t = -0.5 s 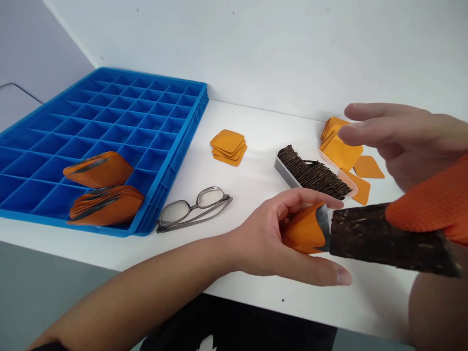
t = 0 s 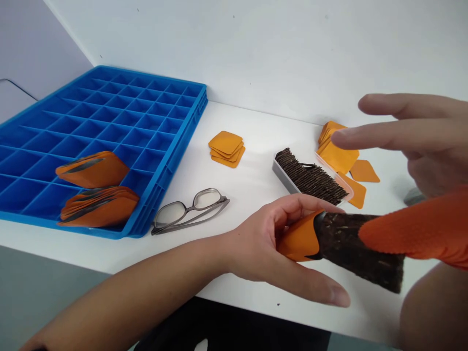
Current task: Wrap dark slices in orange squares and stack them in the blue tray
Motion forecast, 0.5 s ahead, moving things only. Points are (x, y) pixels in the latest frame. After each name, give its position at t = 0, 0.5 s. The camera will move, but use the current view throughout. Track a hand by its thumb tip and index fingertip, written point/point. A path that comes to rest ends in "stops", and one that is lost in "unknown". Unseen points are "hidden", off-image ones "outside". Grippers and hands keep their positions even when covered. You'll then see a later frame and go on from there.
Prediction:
orange square pouch: (301, 239) (284, 229)
left hand: (333, 339)/(337, 222) (329, 329)/(331, 209)

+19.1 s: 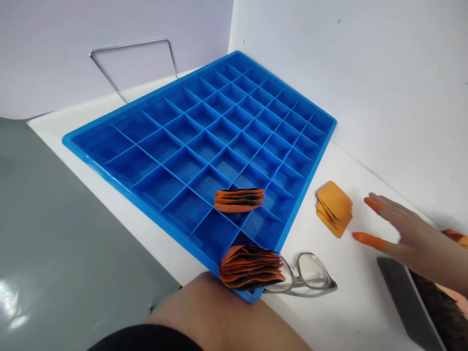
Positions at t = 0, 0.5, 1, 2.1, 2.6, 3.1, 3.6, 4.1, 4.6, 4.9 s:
orange square pouch: (335, 200) (338, 190) (399, 211) outside outside outside outside outside outside outside
orange square pouch: hidden hidden (368, 206) (369, 275) stops
orange square pouch: hidden hidden (352, 192) (342, 210) stops
right hand: (356, 229)/(365, 200) (352, 219)/(355, 214) (416, 239)/(422, 245) outside outside outside outside outside outside outside

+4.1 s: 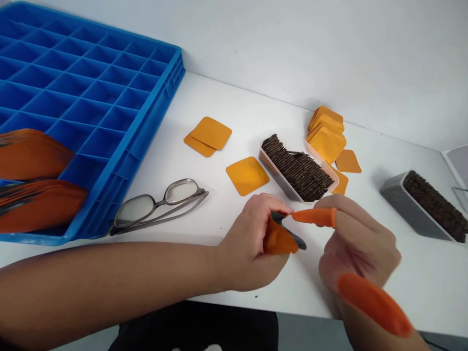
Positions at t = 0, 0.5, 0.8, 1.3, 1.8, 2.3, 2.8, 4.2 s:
orange square pouch: (282, 237) (282, 238) (278, 228) (274, 217) (274, 237) (278, 237) stops
left hand: (280, 248)/(291, 218) (275, 257)/(291, 234) (276, 256)/(289, 228) (272, 248)/(284, 211) (283, 257)/(295, 214) (291, 254)/(293, 225) unknown
right hand: (354, 275)/(301, 220) (332, 265)/(284, 227) (322, 268)/(287, 223) (287, 225)/(293, 212) (278, 235)/(284, 236) (280, 283)/(292, 247) (282, 277)/(290, 255) (308, 188)/(304, 180)

